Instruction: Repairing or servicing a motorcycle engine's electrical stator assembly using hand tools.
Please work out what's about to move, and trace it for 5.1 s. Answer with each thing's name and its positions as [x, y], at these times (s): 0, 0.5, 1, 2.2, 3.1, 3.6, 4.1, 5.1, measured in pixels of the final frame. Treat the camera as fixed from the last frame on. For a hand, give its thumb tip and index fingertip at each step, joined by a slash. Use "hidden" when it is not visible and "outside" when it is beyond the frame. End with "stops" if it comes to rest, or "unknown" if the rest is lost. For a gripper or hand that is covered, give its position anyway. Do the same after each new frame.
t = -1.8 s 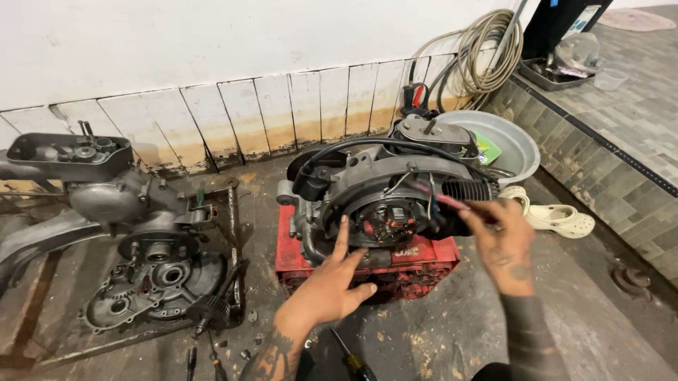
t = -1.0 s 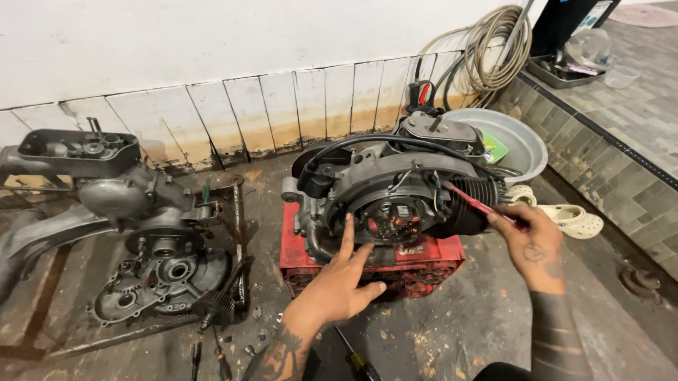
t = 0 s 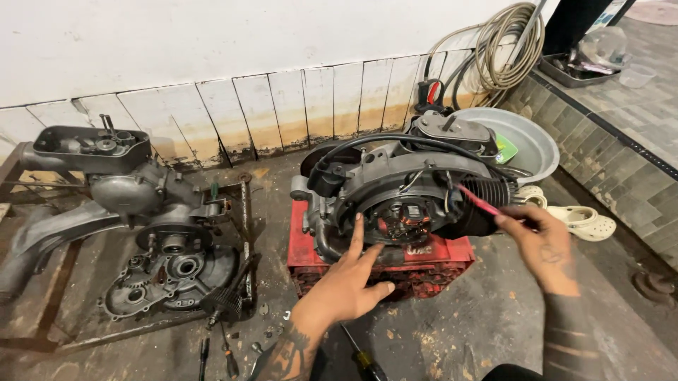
pink toothbrush: [492, 210] [486, 215] [472, 207] [497, 213] [468, 219] [495, 212] [474, 205] [494, 208]
left hand: [387, 289]/[376, 247] [387, 291]/[379, 249] [387, 292]/[376, 251] [392, 282]/[389, 243] [387, 270]/[385, 234] stops
right hand: [500, 222]/[502, 213] [498, 228]/[498, 218] [484, 223]/[488, 213] [508, 228]/[511, 217] [487, 234]/[484, 221] [506, 228]/[510, 218] [493, 221]/[498, 210] [501, 222]/[507, 209]

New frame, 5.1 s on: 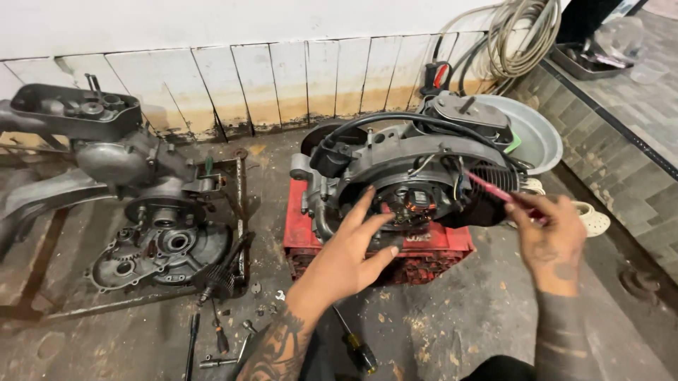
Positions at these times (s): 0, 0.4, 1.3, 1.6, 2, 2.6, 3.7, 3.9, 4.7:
pink toothbrush: [502, 195] [500, 194] [494, 208] [501, 209] [509, 213] [504, 198] [493, 199] [485, 205] [485, 239]
right hand: [508, 209]/[516, 196] [506, 208]/[515, 196] [506, 225]/[505, 211] [515, 226]/[515, 216] [523, 230]/[525, 222] [513, 215]/[518, 204] [500, 214]/[500, 203] [495, 216]/[494, 206] [504, 234]/[491, 228]

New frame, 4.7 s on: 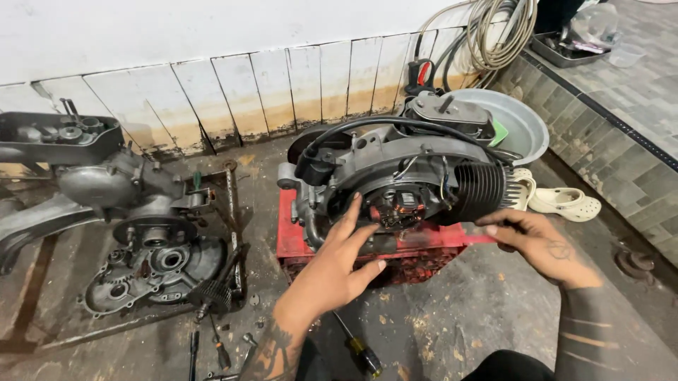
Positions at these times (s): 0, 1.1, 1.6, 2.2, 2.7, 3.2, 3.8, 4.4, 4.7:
pink toothbrush: [475, 238] [379, 238] [360, 228] [441, 241] [366, 233] [358, 244] [359, 238] [424, 236] [369, 239]
left hand: [379, 267]/[376, 230] [329, 217]/[327, 193] [325, 214]/[325, 195] [335, 224]/[330, 196] [330, 226]/[323, 193] [332, 231]/[325, 196] [330, 232]/[324, 197] [327, 230]/[321, 195] [325, 225]/[322, 195]
right hand: [493, 232]/[480, 226] [409, 253]/[401, 225] [370, 257]/[368, 235] [464, 249]/[469, 255] [386, 250]/[380, 241] [367, 263]/[360, 262] [364, 254]/[357, 251] [437, 241]/[444, 241] [398, 246]/[394, 244]

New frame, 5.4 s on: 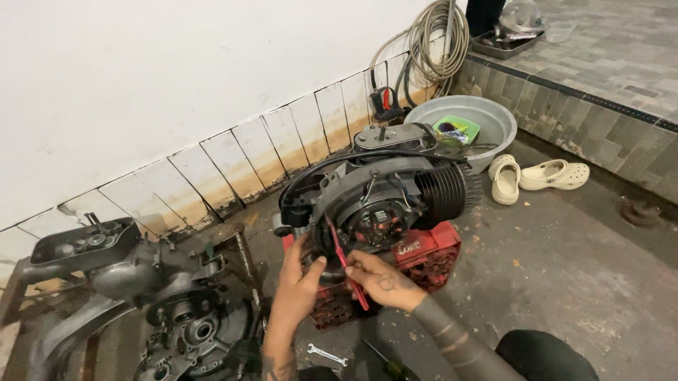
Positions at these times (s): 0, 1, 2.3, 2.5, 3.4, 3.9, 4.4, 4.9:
pink toothbrush: [346, 265] [381, 224] [372, 244] [339, 271] [345, 281] [346, 279] [345, 280] [348, 291]
left hand: [320, 263]/[310, 236] [319, 272]/[311, 235] stops
right hand: [352, 271]/[348, 275] [399, 241]/[393, 245] [375, 254]/[374, 252] [346, 278]/[344, 278] [350, 294]/[352, 292] [348, 288]/[349, 289] [349, 289]/[349, 288] [350, 296]/[351, 297]

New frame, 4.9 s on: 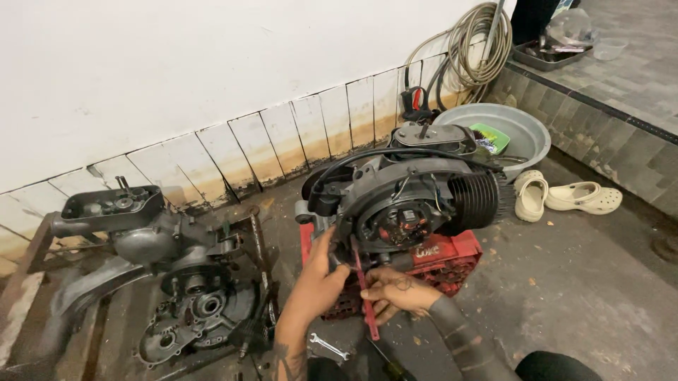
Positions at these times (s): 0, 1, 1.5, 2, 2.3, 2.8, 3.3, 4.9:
pink toothbrush: [363, 288] [369, 287] [412, 272] [417, 257] [394, 263] [399, 232] [409, 270] [412, 256]
left hand: [341, 268]/[334, 228] [350, 265]/[333, 230] [350, 269]/[333, 230] [350, 266]/[333, 228] [350, 267]/[334, 228] [349, 268]/[334, 228] [343, 271]/[334, 228] [349, 262]/[315, 223]
right hand: [365, 293]/[365, 294] [373, 293]/[373, 293] [420, 274]/[429, 279] [435, 261]/[426, 250] [411, 268]/[407, 270] [414, 242]/[403, 243] [425, 276]/[423, 279] [440, 261]/[431, 267]

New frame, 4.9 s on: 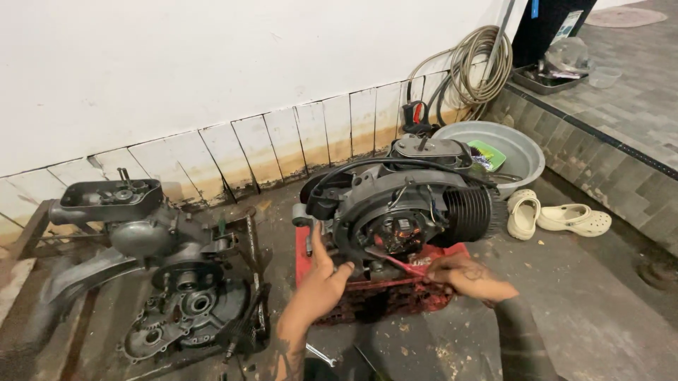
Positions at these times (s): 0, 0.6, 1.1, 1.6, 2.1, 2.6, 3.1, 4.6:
pink toothbrush: [409, 268] [370, 269] [457, 263] [464, 217] [465, 205] [469, 205] [464, 203] [460, 209]
left hand: [347, 267]/[316, 226] [349, 273]/[324, 232] [359, 270]/[346, 250] [373, 275]/[352, 231] [372, 274]/[352, 227] [375, 275]/[357, 229] [372, 277]/[356, 229] [371, 281]/[357, 230]
right hand: [436, 275]/[427, 281] [387, 283]/[378, 281] [493, 273]/[482, 280] [480, 231]/[478, 221] [479, 213]/[472, 204] [485, 210]/[478, 203] [483, 211]/[474, 203] [479, 216]/[471, 209]

